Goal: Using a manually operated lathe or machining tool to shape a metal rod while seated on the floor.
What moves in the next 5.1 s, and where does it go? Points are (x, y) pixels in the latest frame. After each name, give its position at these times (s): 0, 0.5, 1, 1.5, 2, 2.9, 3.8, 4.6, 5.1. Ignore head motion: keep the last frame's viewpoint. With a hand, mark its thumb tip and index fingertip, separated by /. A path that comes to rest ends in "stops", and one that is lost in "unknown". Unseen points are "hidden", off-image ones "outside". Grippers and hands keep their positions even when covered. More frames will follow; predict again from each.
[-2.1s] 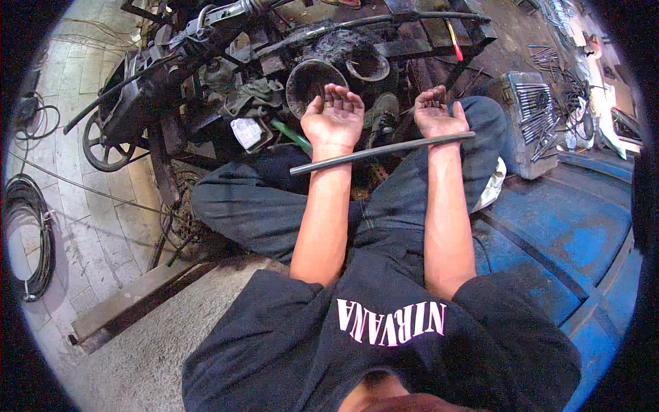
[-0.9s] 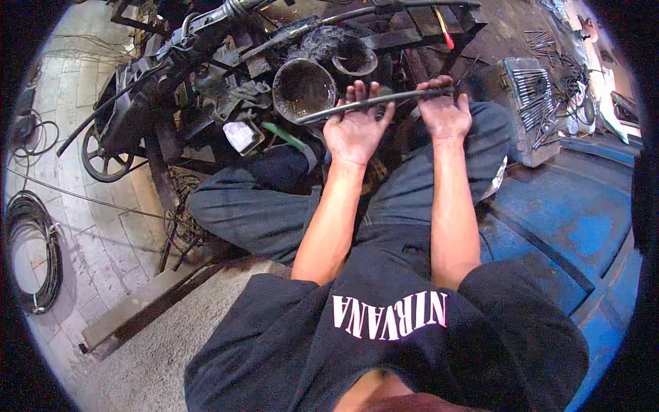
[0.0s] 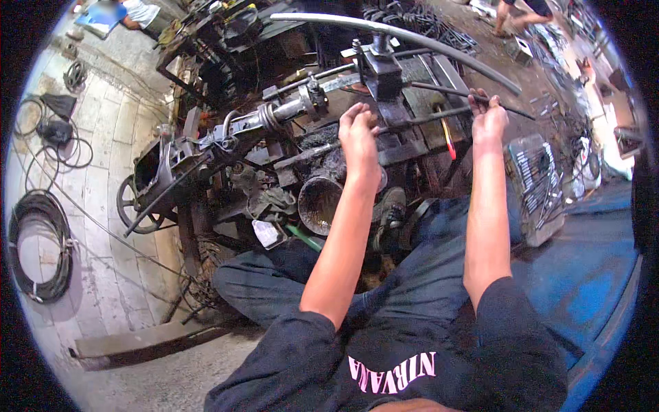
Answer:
short dark metal rod: (472, 97) (422, 76) (414, 77) (417, 76) (410, 78) (395, 79) (389, 79) (377, 83) (378, 83)
left hand: (364, 113)/(359, 103) (366, 87)/(363, 81) (371, 85)/(364, 81) (372, 86)/(367, 82) (364, 87)/(361, 86) (362, 86)/(364, 88) (366, 86)/(362, 92) (371, 83)/(363, 90) (372, 83)/(366, 89)
right hand: (495, 96)/(488, 94) (470, 69)/(465, 70) (464, 69)/(460, 69) (455, 65)/(450, 65) (431, 69)/(428, 73) (416, 72)/(411, 75) (415, 74)/(410, 78) (424, 230)/(406, 204) (453, 34)/(437, 20)

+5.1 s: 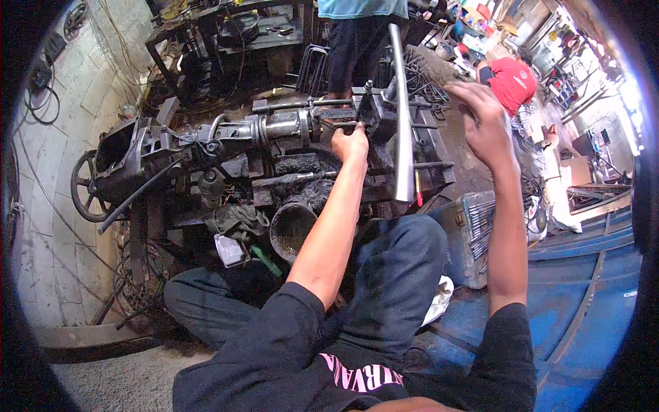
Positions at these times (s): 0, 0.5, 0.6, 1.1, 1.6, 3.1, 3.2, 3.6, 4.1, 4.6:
long silver handle bar: (403, 103) (391, 76) (398, 76) (410, 87) (405, 87) (403, 92) (405, 92) (398, 92) (396, 107) (402, 107)
left hand: (361, 123)/(353, 127) (359, 122)/(345, 126) (362, 123)/(349, 126) (349, 117)/(351, 127) (340, 113)/(350, 122) (316, 120)/(321, 110) (300, 110)/(306, 101) (297, 36)/(289, 35) (341, 40)/(336, 43) (361, 36)/(363, 35)
right hand: (460, 104)/(452, 89) (397, 80)/(400, 78) (396, 74)/(398, 72) (395, 84)/(405, 86) (389, 78)/(400, 83) (441, 142)/(420, 127) (443, 144)/(421, 127) (442, 147)/(418, 126) (441, 148)/(417, 133) (425, 156)/(417, 147)

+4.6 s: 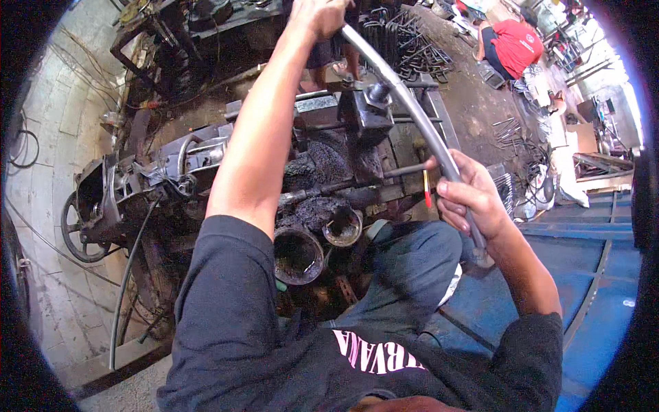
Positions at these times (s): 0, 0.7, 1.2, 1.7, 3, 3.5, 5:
long silver handle bar: (406, 98) (399, 95) (375, 105) (407, 108) (408, 102) stops
brush with red-tipped yellow handle: (426, 183) (426, 183) (426, 183) hidden (419, 164) (387, 180) (347, 131)
left hand: (346, 6)/(349, 4) outside (339, 2)/outside (349, 82)/(298, 35) (221, 250)/(206, 241) stops
right hand: (440, 188)/(428, 167) (417, 189)/(418, 198) (421, 181)/(407, 172) (412, 180)/(405, 171) (426, 183)/(433, 176) (395, 194)/(394, 179) (346, 141)/(342, 128)

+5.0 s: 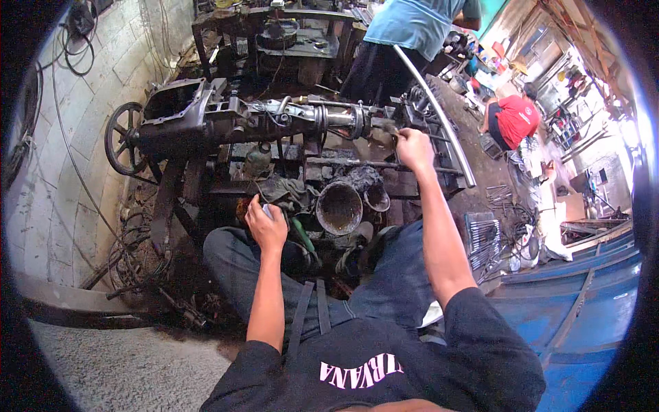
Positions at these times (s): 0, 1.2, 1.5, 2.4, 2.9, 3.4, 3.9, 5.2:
brush with red-tipped yellow handle: (395, 133) (390, 142) (389, 143) (422, 125) (410, 126) (393, 140) (400, 135) (439, 181)
right hand: (397, 135)/(393, 130) (395, 149)/(395, 144) (392, 152)/(393, 143) (432, 156)/(417, 128) (425, 156)/(409, 132) (416, 162)/(405, 149) (422, 158)/(405, 143) (445, 191)/(458, 187)

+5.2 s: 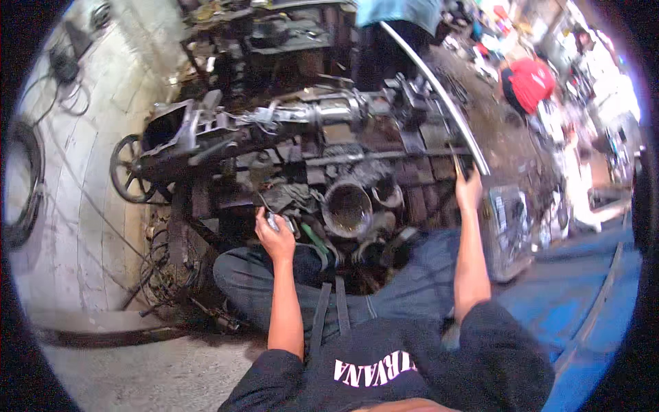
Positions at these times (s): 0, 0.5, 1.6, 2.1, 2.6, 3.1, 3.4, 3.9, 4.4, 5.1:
long thin black rod: (219, 148) (219, 148) (167, 71) (181, 70) (131, 96) (151, 82) (170, 78) (195, 83) (301, 121) hidden
left hand: (281, 213)/(268, 205) (286, 213)/(271, 205) (118, 157)/(110, 157) (123, 171)/(115, 167) (126, 168)/(118, 162) (127, 168)/(117, 162) (126, 172)/(115, 165) (151, 216)/(136, 216) (307, 242)/(301, 204) (310, 224)/(298, 205)
right hand: (465, 175)/(479, 169) (263, 158)/(261, 120) (173, 76)/(184, 84) (185, 77)/(191, 87) (139, 91)/(151, 94) (157, 82)/(167, 82) (175, 79)/(183, 90) (202, 80)/(203, 95) (296, 117)/(298, 130) (312, 170)/(308, 160)

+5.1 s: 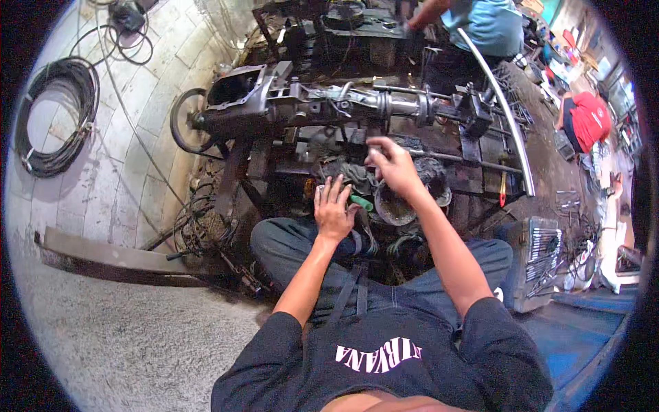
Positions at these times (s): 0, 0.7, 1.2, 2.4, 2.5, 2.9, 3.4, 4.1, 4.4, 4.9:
grey-green rag: (347, 173) (348, 174) (409, 187) (475, 172) (490, 157) (491, 136) (477, 134) (481, 137) (480, 135) (501, 147)
left hand: (356, 205)/(349, 184) (333, 176)/(328, 166) (402, 205)/(395, 182) (391, 192)/(388, 165) (349, 178)/(341, 160) (342, 184)/(329, 169) (336, 188)/(324, 176) (342, 188)/(333, 176) (346, 189)/(338, 176) (371, 189)/(364, 176)
right hand: (371, 153)/(368, 143) (413, 203)/(409, 194) (398, 185)/(407, 168) (494, 168)/(481, 154) (515, 154)/(506, 142) (498, 120)/(496, 119) (487, 118)/(479, 118) (494, 121)/(483, 118) (497, 121)/(487, 120) (519, 136)/(513, 133)

